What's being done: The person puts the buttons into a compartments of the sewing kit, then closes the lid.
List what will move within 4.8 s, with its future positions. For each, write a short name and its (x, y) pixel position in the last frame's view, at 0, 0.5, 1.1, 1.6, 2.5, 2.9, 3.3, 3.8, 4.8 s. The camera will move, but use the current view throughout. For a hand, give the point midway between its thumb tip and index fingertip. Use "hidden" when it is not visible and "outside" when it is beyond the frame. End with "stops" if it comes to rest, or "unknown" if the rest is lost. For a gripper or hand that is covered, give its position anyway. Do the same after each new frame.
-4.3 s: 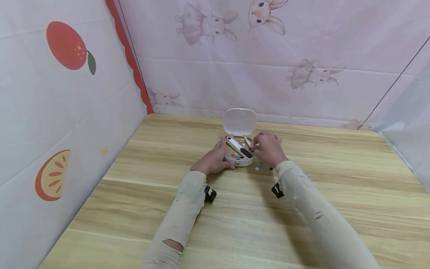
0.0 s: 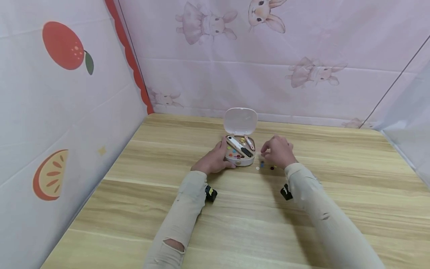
dark blue-gray button: (262, 162) (263, 162) (263, 162) (263, 161) (263, 161) (263, 162) (262, 155) (253, 150) (240, 154)
right hand: (260, 154) (260, 160) (261, 161) (263, 160) (263, 160) (264, 160) (261, 155) (251, 152) (238, 156)

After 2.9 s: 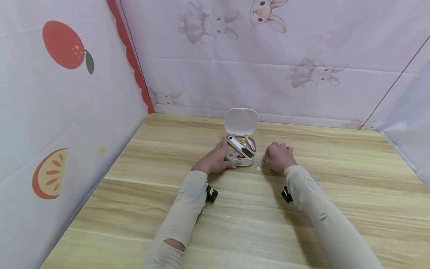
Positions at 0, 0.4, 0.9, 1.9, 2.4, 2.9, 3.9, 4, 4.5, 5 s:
dark blue-gray button: (264, 161) (262, 155) (253, 149) (240, 154) stops
right hand: (264, 160) (261, 155) (252, 151) (239, 155) (239, 156) (239, 156) (238, 155) (238, 154) (250, 150) (262, 151)

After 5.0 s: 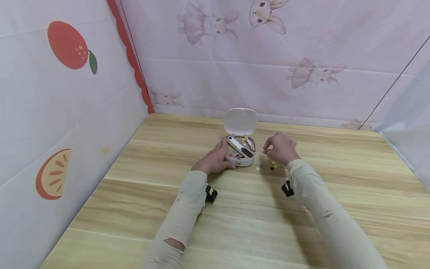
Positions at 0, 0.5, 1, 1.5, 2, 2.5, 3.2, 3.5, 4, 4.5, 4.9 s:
yellow button: (273, 163) (273, 163) (273, 161) (273, 161) (272, 161) (271, 161) (267, 155) (261, 150) (249, 148) (238, 151) (234, 153)
right hand: (261, 152) (269, 158) (270, 162) (269, 162) (269, 161) (269, 160) (266, 154) (259, 151) (248, 151) (238, 154) (235, 155)

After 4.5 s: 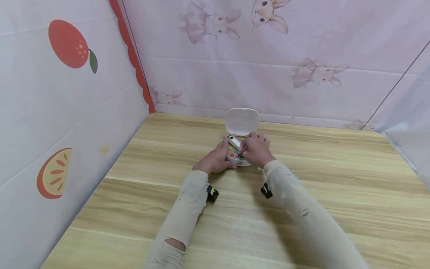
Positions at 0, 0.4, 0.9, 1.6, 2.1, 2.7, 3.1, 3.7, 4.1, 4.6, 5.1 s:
right hand: (239, 153) (236, 154) (235, 154) (235, 154) (243, 149) (258, 151) (261, 159) (258, 166) stops

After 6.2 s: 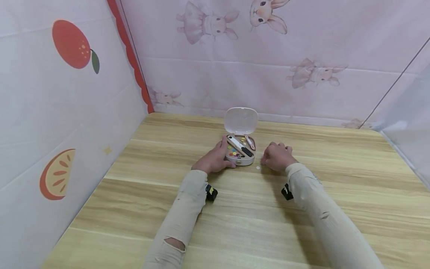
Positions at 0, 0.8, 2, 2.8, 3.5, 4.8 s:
light blue button: (262, 164) (255, 151) (236, 154) stops
right hand: (260, 162) (255, 152) (234, 154) (234, 154) (234, 154) (261, 156)

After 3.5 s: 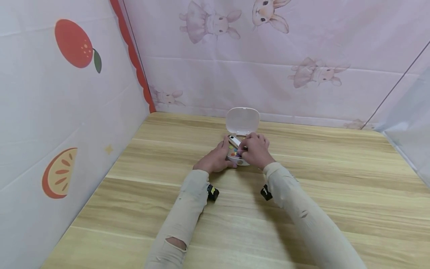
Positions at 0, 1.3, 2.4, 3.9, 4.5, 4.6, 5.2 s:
yellow button: hidden (277, 165) (276, 165) (275, 163) (265, 153) (263, 153) (253, 152)
right hand: (236, 153) (263, 155) (272, 165) (275, 164) (265, 154) (263, 154) (251, 153)

